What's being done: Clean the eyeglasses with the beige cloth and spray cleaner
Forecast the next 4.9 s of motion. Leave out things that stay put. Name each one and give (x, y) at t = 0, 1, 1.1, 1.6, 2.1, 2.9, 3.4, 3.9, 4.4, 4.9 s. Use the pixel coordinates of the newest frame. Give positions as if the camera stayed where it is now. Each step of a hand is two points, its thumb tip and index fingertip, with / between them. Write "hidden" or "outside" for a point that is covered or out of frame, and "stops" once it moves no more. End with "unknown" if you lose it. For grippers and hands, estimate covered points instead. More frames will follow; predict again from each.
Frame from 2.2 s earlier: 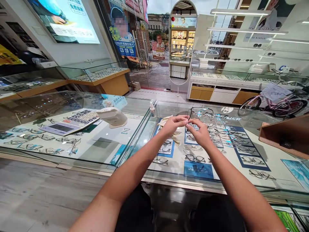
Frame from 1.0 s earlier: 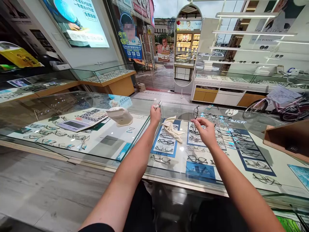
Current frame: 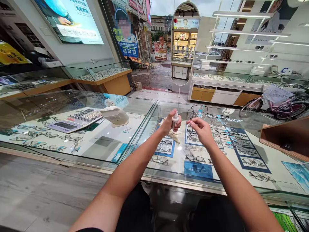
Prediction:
thin dark-framed eyeglasses: (194, 114) (198, 112) (198, 112) (199, 112) (199, 112) (199, 112) (199, 112) (191, 119) (188, 124) (188, 123)
small white spray bottle: (175, 121) hidden hidden (156, 107) (155, 109) stops
beige cleaning cloth: (173, 135) (173, 135) (173, 135) (173, 135) (173, 135) (169, 125) (178, 120) (181, 119) (181, 122) (182, 123)
left hand: (175, 107)/(176, 124) (189, 120)/(183, 132) (188, 119)/(183, 131) (159, 109)/(157, 109) (158, 111)/(154, 108) (175, 138)/(175, 136) (181, 111)/(179, 115) (183, 112)/(181, 116) (183, 113)/(178, 116) (184, 117)/(180, 116)
right hand: (189, 122)/(188, 125) (195, 118)/(193, 120) (196, 118)/(193, 120) (196, 118)/(195, 119) (197, 118)/(196, 119) (198, 117)/(197, 118) (197, 117)/(196, 119) (188, 123)/(187, 127) stops

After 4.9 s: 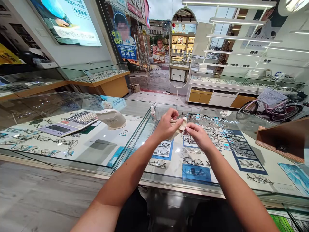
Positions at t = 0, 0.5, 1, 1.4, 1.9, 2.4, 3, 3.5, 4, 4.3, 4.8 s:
beige cleaning cloth: (180, 126) (183, 125) (182, 124) (189, 118) (187, 121) (185, 123) (184, 122) (188, 122) stops
left hand: (182, 120)/(177, 118) (183, 118)/(173, 127) (184, 117)/(179, 127) (187, 120)/(186, 121) (184, 116)/(185, 124) stops

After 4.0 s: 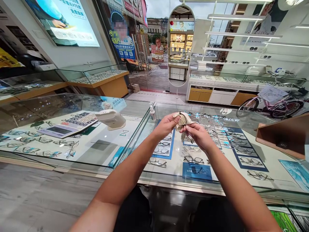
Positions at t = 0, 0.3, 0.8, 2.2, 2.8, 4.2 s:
thin dark-framed eyeglasses: (183, 124) (182, 127) (182, 127) (182, 125) (182, 127) (188, 121)
left hand: (183, 118)/(185, 122) (183, 117)/(183, 123) (182, 116)/(183, 123) (185, 120)/(185, 122) (183, 117)/(183, 122) (182, 120)/(179, 114)

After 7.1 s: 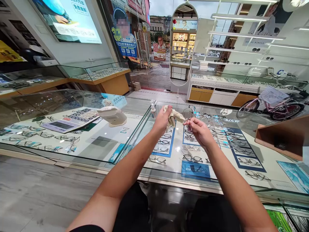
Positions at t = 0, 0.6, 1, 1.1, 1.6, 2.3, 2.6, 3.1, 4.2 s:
thin dark-framed eyeglasses: (188, 116) (195, 112) (196, 112) (196, 112) (193, 117) (192, 119) (194, 118) (194, 118) (190, 117)
beige cleaning cloth: (174, 117) (173, 119) (180, 125) (180, 127) (180, 130) (179, 130) (178, 132) (180, 130) (185, 131)
left hand: (172, 104)/(172, 108) (173, 109)/(177, 109) (181, 115)/(185, 116) (181, 115)/(186, 117) (183, 128)/(188, 116) (181, 126)/(184, 113) (185, 126)/(186, 123) (189, 130)/(187, 127) (193, 129)/(186, 124)
right hand: (189, 121)/(189, 125) (196, 118)/(195, 120) (195, 117)/(193, 118) (196, 117)/(193, 118) (194, 117)/(191, 119) (193, 118)/(191, 119) (195, 117)/(192, 118) (196, 117)/(193, 118) (191, 119)/(189, 120)

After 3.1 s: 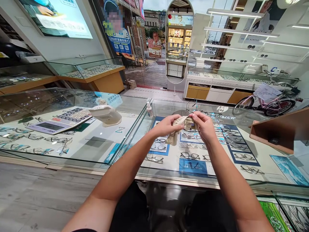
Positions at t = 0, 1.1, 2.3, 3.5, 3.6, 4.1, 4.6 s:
beige cleaning cloth: (177, 128) (182, 129) (182, 130) (185, 131) (184, 131) (179, 135) (179, 136)
left hand: (186, 127)/(184, 125) (190, 126)/(182, 122) (190, 122)/(186, 125) (188, 126)/(191, 123) (189, 127)/(191, 124) (186, 119)/(184, 125) (188, 120)/(183, 125)
right hand: (192, 115)/(190, 116) (188, 116)/(186, 118) (186, 118)/(186, 120) (191, 116)/(190, 116) (190, 116)/(190, 117) (186, 119)/(187, 120) (186, 119)/(185, 121)

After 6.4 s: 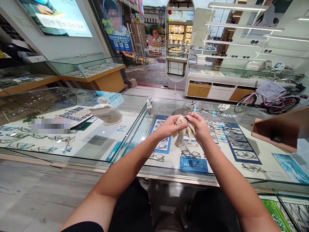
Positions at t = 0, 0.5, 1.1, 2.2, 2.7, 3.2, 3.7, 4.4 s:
thin dark-framed eyeglasses: (189, 111) (190, 111) (199, 110) (191, 114) (185, 112) (190, 93) (201, 50) (200, 56)
beige cleaning cloth: (184, 130) (182, 132) (171, 115) (163, 128) stops
left hand: (189, 124)/(186, 125) (186, 116)/(184, 123) (168, 101)/(169, 107) (182, 119)/(176, 100) (184, 121)/(180, 107) (180, 99)/(175, 81) (193, 62)/(182, 38) (192, 62)/(178, 48)
right hand: (187, 117)/(188, 118) (189, 115)/(188, 116) (201, 109)/(201, 109) (195, 114)/(191, 114) (194, 113)/(190, 116) (197, 103)/(206, 77) (213, 63)/(227, 41) (210, 64)/(225, 49)

